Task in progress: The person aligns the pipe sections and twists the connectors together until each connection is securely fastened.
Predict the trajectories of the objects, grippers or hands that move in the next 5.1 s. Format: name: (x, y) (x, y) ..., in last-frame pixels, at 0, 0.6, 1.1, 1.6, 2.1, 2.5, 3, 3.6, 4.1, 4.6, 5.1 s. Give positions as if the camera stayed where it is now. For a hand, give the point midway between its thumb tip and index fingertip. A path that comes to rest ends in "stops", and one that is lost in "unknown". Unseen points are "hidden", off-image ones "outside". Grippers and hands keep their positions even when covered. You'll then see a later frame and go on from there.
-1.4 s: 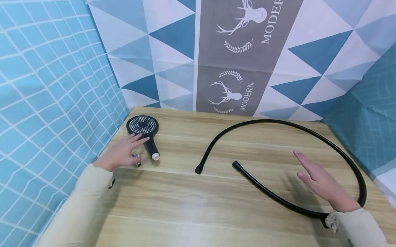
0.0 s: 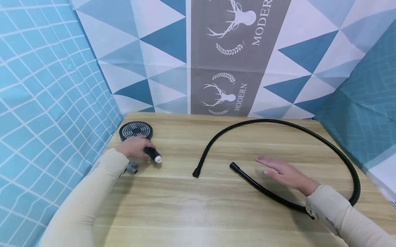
black handheld shower head: (139, 134) (139, 137) (132, 144) (123, 147) (120, 141) (116, 140) (116, 140) (117, 139) (114, 137) (114, 136) (110, 133)
black flexible shower hose: (327, 143) (327, 143) (327, 143) (327, 143) (327, 143) (327, 143) (331, 145) (330, 144) (333, 145) stops
left hand: (147, 155) (156, 156) (161, 157) (158, 154) (157, 150) (160, 147) (163, 144) (164, 143) (162, 142) (162, 140) (163, 137)
right hand: (257, 167) (243, 170) (225, 168) (215, 169) (204, 166) (198, 169) (193, 175) (192, 175) (192, 171) (190, 161) (192, 151)

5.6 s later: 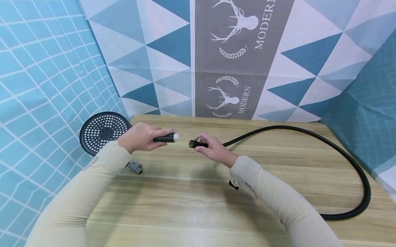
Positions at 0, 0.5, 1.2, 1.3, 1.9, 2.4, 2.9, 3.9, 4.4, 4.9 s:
black handheld shower head: (117, 134) (117, 132) (115, 128) (115, 129) (116, 128) (121, 129) (123, 127) stops
black flexible shower hose: (338, 148) (337, 148) (339, 149) (339, 150) (342, 152) (342, 153) (343, 154) (342, 155) (343, 152) (340, 152)
left hand: (167, 139) (168, 137) (169, 134) (167, 134) (170, 136) (174, 137) (176, 134) stops
right hand: (191, 146) (190, 145) (188, 140) (188, 139) (196, 137) (194, 139) (195, 136) (192, 140) stops

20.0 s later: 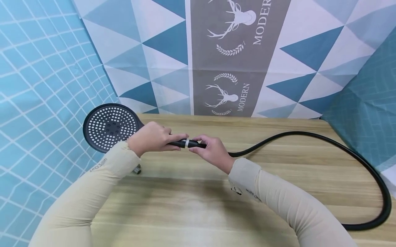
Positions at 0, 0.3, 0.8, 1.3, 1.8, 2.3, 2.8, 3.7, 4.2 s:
black flexible shower hose: (355, 156) (354, 154) (353, 152) (352, 153) (350, 155) (349, 154) (348, 153) stops

